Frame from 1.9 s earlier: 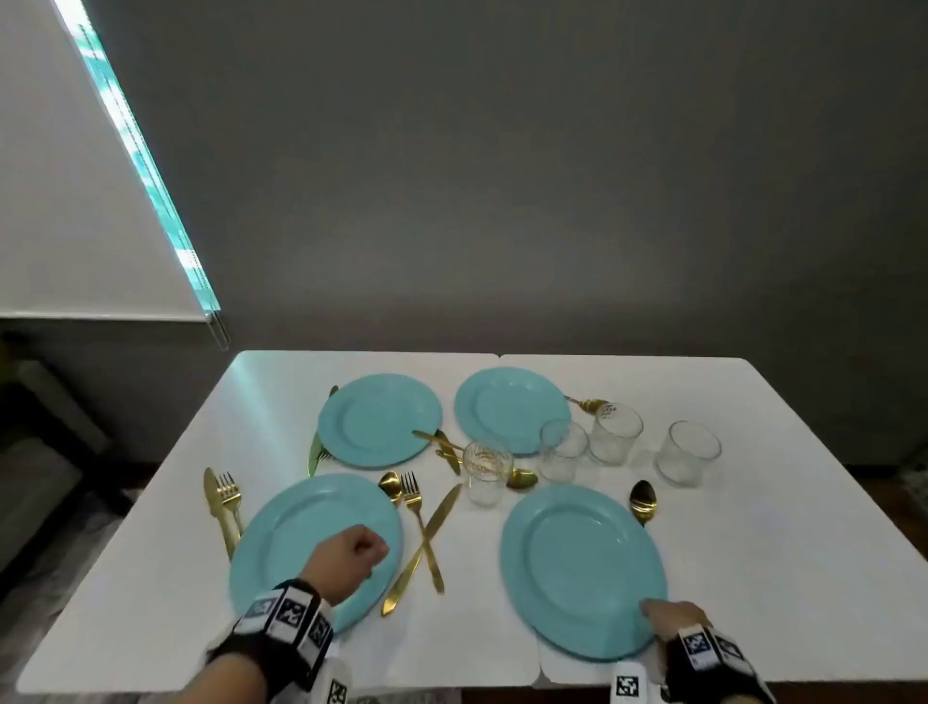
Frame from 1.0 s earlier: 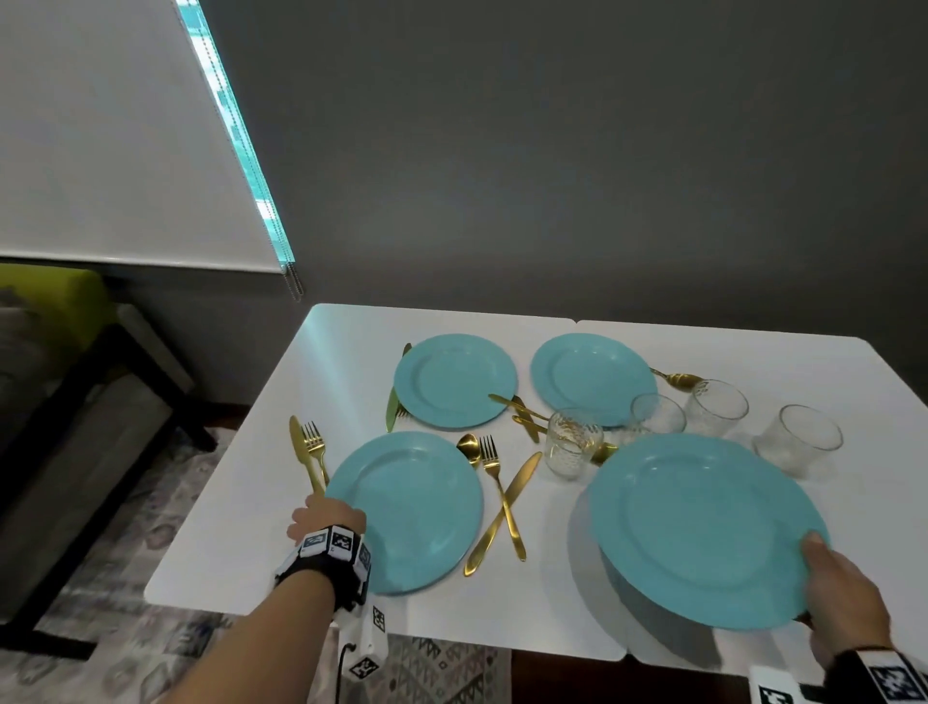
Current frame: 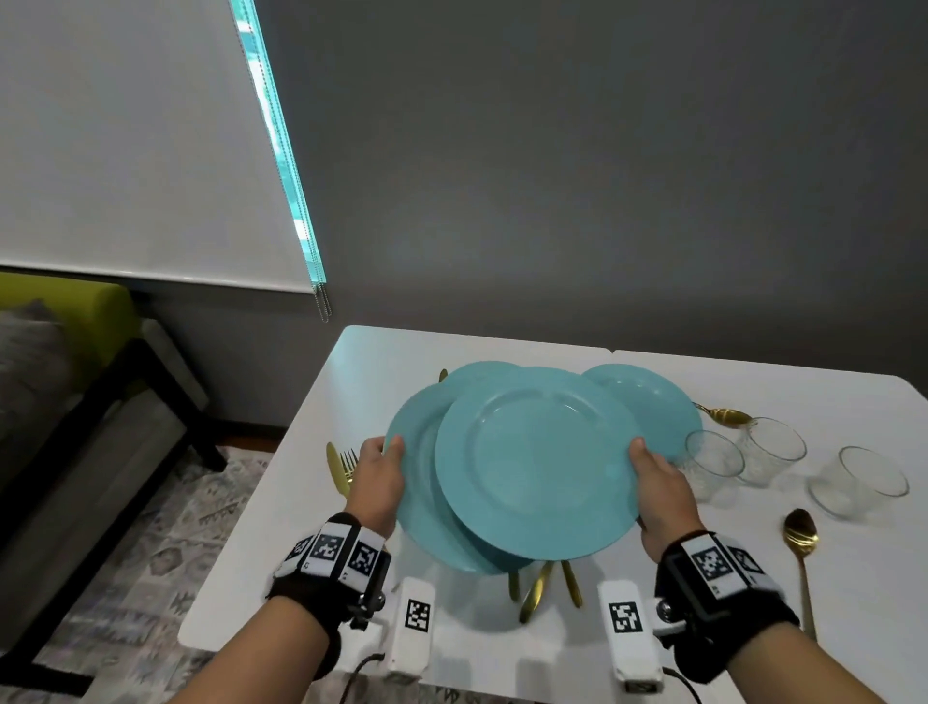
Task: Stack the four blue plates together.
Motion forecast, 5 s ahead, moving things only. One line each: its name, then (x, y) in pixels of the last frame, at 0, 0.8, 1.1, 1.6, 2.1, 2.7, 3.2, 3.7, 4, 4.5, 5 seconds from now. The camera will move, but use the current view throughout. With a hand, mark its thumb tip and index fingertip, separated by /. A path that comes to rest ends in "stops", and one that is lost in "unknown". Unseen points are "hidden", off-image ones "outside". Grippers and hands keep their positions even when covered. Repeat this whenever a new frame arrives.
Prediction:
blue plate: (539, 462) (694, 332) (748, 342) (742, 362) (717, 364) (644, 345) (589, 372) (604, 368) (592, 375) (545, 369) (516, 357)
blue plate: (647, 406) (647, 406) (647, 406) (639, 403) (624, 378) (620, 322) hidden hidden hidden hidden hidden
blue plate: (483, 373) (483, 373) (483, 373) (483, 373) (483, 373) (483, 373) (483, 373) (483, 373) (491, 405) (463, 361) hidden
left hand: (397, 436)/(402, 445) (576, 324)/(597, 350) (583, 394)/(585, 396) (579, 403)/(578, 407) (576, 367)/(579, 366) (553, 331)/(562, 324) (479, 374)/(490, 384) (458, 429)/(437, 432) (471, 423)/(450, 437) (433, 346)/(431, 348) (439, 331)/(452, 332)
right hand: (632, 436)/(615, 436) (793, 310)/(778, 306) (854, 316)/(836, 315) (842, 334)/(824, 331) (811, 335)/(792, 334) (731, 307)/(722, 305) (664, 346)/(660, 342) (681, 338)/(678, 333) (663, 342)/(659, 338) (614, 336)/(608, 333) (584, 329)/(579, 324)

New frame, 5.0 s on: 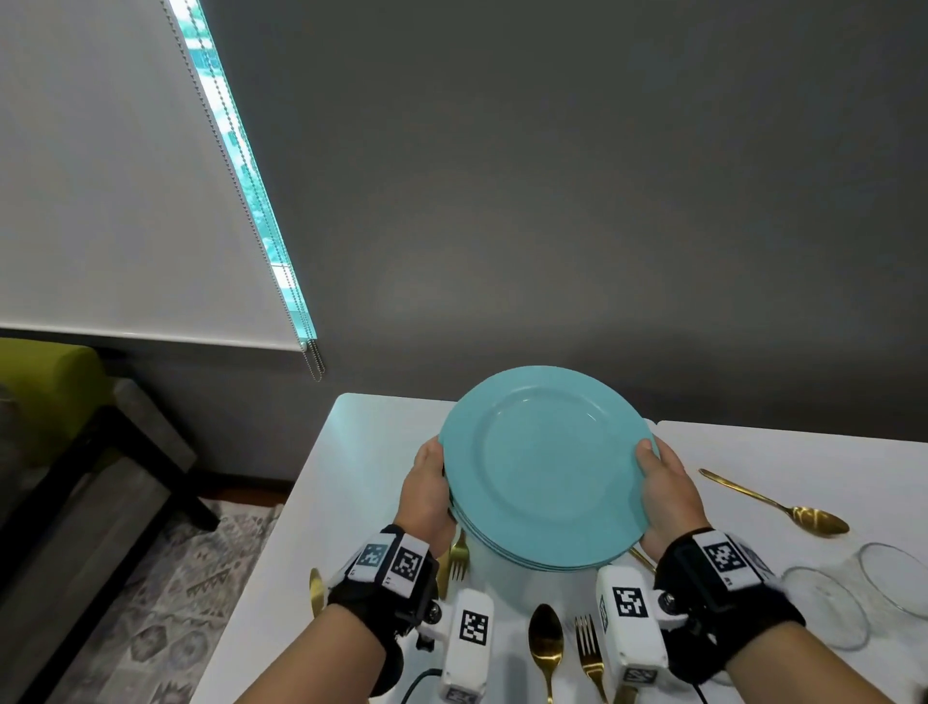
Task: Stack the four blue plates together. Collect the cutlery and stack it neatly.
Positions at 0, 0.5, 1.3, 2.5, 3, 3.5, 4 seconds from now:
blue plate: (548, 464) (473, 433) (374, 458) stops
gold fork: (342, 611) (342, 611) (342, 611) (342, 611) (360, 639) (484, 644) (561, 672)
gold spoon: (547, 656) (547, 656) (547, 656) (547, 656) (516, 695) (538, 677) (576, 680)
left hand: (448, 441)/(466, 440) (415, 443)/(409, 440) (348, 487)/(328, 510) (393, 610)/(384, 597) (355, 659)/(334, 635) (491, 621)/(498, 639) (565, 649)/(585, 672)
right hand: (642, 442)/(632, 427) (595, 407)/(588, 408) (616, 469)/(593, 483) (529, 686)/(557, 691) (503, 667)/(517, 689) (526, 651)/(541, 675) (564, 664)/(587, 686)

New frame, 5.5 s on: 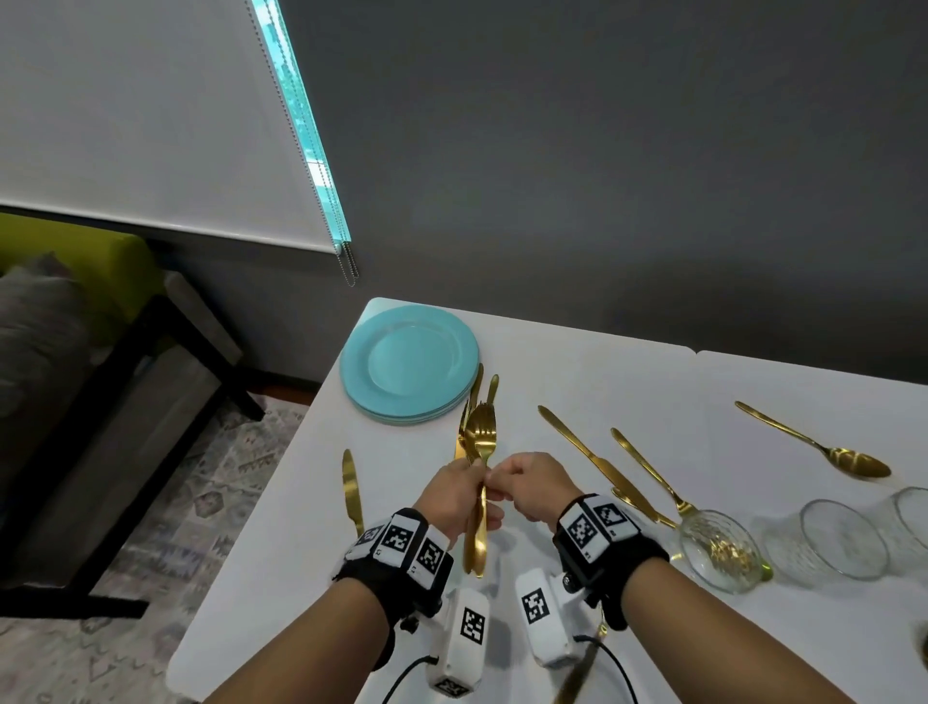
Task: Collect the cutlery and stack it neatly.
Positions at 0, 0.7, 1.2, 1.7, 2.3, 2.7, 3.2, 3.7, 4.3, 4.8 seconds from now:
gold fork: (492, 392) (494, 435) (513, 405) (604, 516) hidden hidden hidden hidden hidden hidden
gold spoon: outside outside outside outside outside outside (830, 557) (601, 429) (551, 388) (573, 382)
gold spoon: (816, 444) (816, 444) (816, 444) (816, 444) (816, 444) (816, 444) (816, 444) (816, 444) (816, 444) (787, 431)
left hand: (478, 456)/(495, 477) (426, 416)/(432, 424) (455, 403)/(464, 411) (583, 468)/(614, 503) (743, 600)/(760, 626) (742, 605)/(753, 623) (761, 526)/(773, 545) (606, 412)/(618, 428) (552, 380)/(561, 390) (579, 379)/(584, 390)
right hand: (484, 472)/(490, 484) (499, 433)/(494, 432) (508, 399)/(516, 402) (596, 497)/(610, 503) outside outside (803, 567)/(814, 578) (632, 429)/(641, 444) (763, 341)/(778, 400) (794, 385)/(794, 407)

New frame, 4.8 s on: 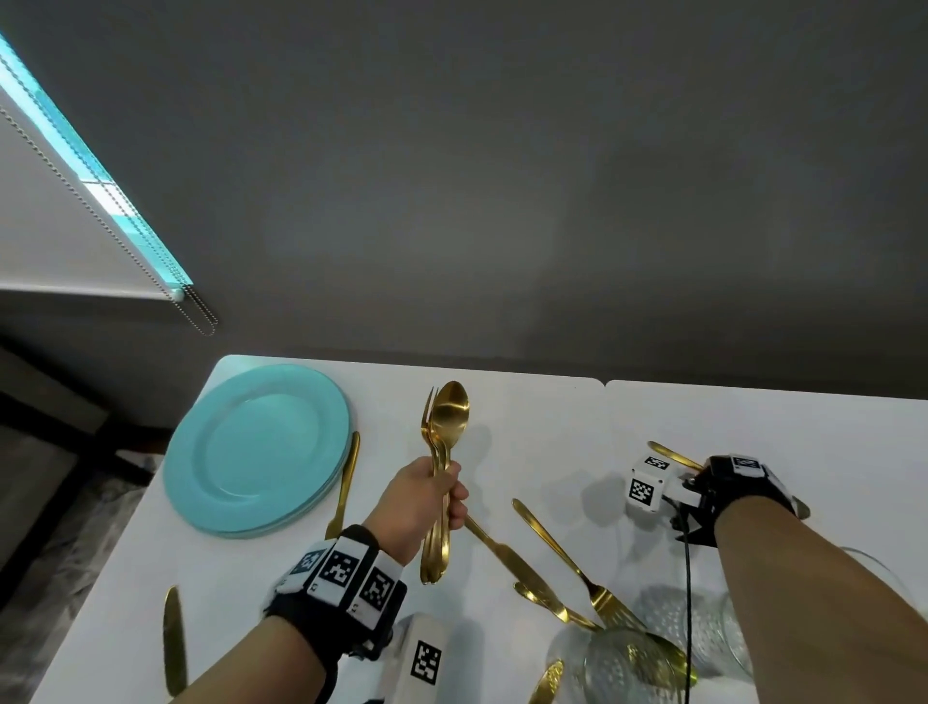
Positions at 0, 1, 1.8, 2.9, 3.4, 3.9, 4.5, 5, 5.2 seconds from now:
gold spoon: (703, 469) (448, 455) hidden hidden hidden hidden hidden hidden hidden
gold fork: (580, 572) (580, 572) (536, 527) (438, 489) (412, 505) hidden hidden hidden hidden
gold spoon: (606, 634) (606, 634) (606, 634) (606, 634) (606, 634) hidden hidden (535, 572) (534, 569)
left hand: (455, 463)/(463, 476) (445, 433)/(462, 462) (429, 465)/(422, 482) (430, 478)/(438, 481) (415, 489)/(429, 493) (423, 452)/(431, 496) (397, 474)/(390, 491) (381, 474)/(379, 489) (380, 474)/(377, 489)
right hand: (703, 434)/(706, 452) (447, 474)/(467, 484) (557, 518)/(565, 505) (438, 486)/(449, 487) (431, 496)/(425, 501) (562, 549)/(560, 527) (551, 591)/(557, 582) (539, 593)/(545, 559) (544, 584)/(548, 555)

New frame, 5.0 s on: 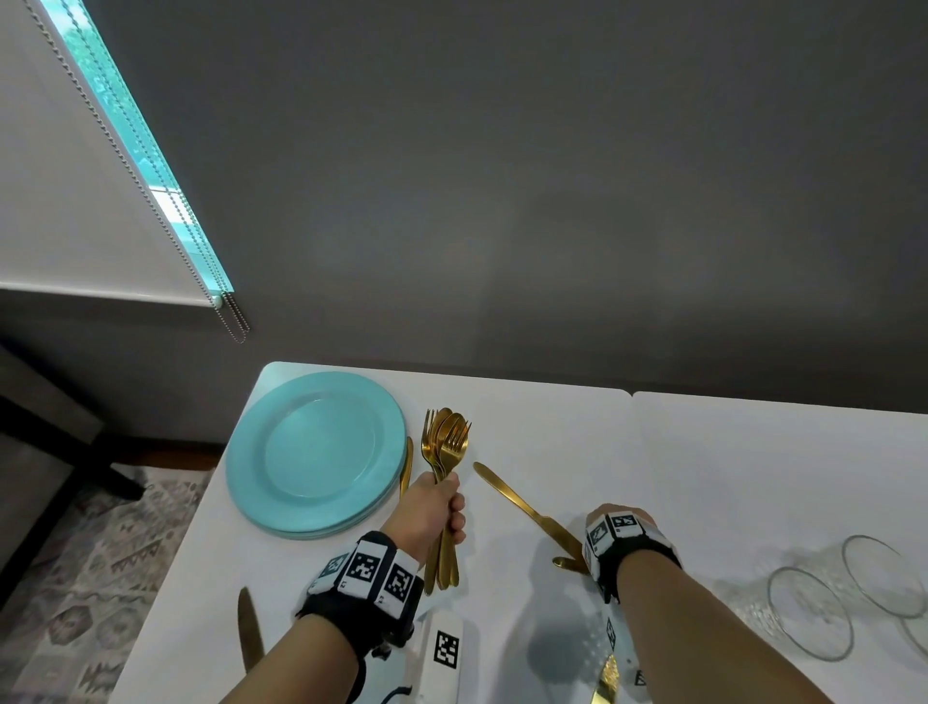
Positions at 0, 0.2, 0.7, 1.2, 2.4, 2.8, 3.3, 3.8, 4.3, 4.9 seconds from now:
gold spoon: (583, 568) (583, 564) (585, 501) (480, 509) (457, 648) outside hidden hidden hidden hidden
left hand: (454, 473)/(456, 487) (453, 473)/(454, 487) (463, 478)/(467, 495) (445, 502)/(459, 513) (452, 628)/(460, 673) outside outside (348, 645)/(326, 630) (351, 630)/(320, 616) (316, 642)/(286, 636)
right hand: (603, 581)/(601, 552) (609, 573)/(604, 548) (605, 532)/(603, 529) (466, 506)/(471, 502) (449, 638)/(454, 646) outside outside (430, 676)/(431, 689) (422, 656)/(427, 670) (429, 668)/(434, 676)

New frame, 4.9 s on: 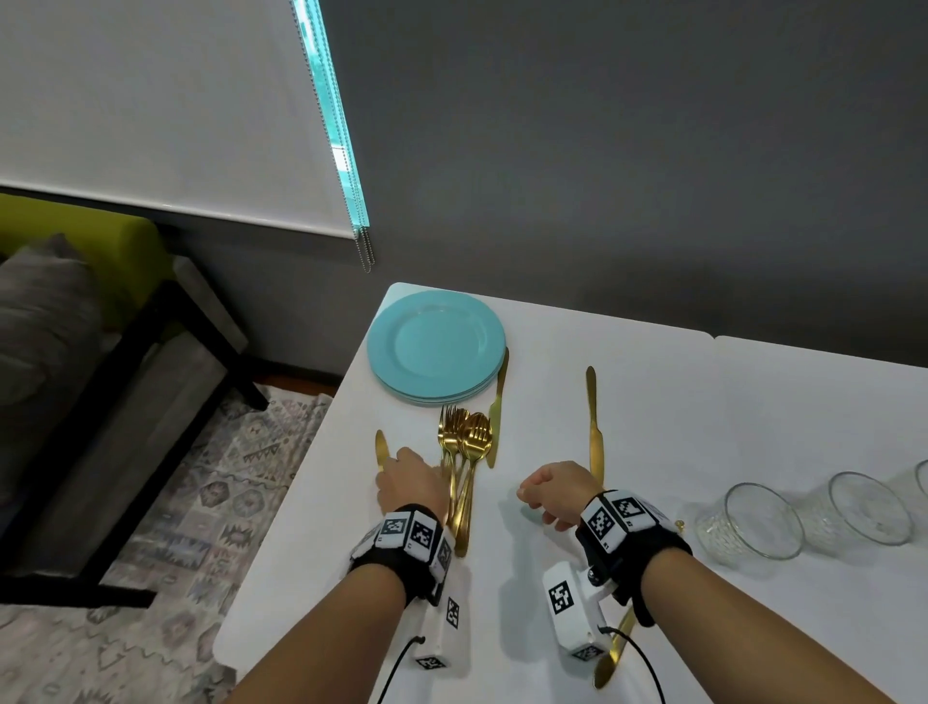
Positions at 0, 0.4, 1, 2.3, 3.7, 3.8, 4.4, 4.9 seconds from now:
gold knife: (384, 457) (396, 503) (368, 475) (560, 500) (464, 393) (465, 393) (473, 389) (452, 396)
gold knife: (632, 613) (632, 613) (632, 613) (591, 507) (473, 377) (474, 377) hidden hidden
gold knife: (594, 427) (594, 427) (594, 427) (594, 427) (581, 408) (568, 399) (480, 383) hidden
left hand: (434, 467)/(411, 464) (409, 524)/(393, 535) (384, 504)/(382, 531) (576, 540)/(577, 532) (460, 396)/(469, 401) (463, 392)/(470, 401) (469, 386)/(488, 411) (451, 397)/(457, 409)
right hand: (522, 489)/(525, 495) (540, 510)/(546, 518) (623, 552)/(637, 561) (601, 558)/(606, 571) (591, 432)/(592, 430) (572, 419)/(577, 418) (483, 427)/(473, 429) (520, 406)/(495, 392)

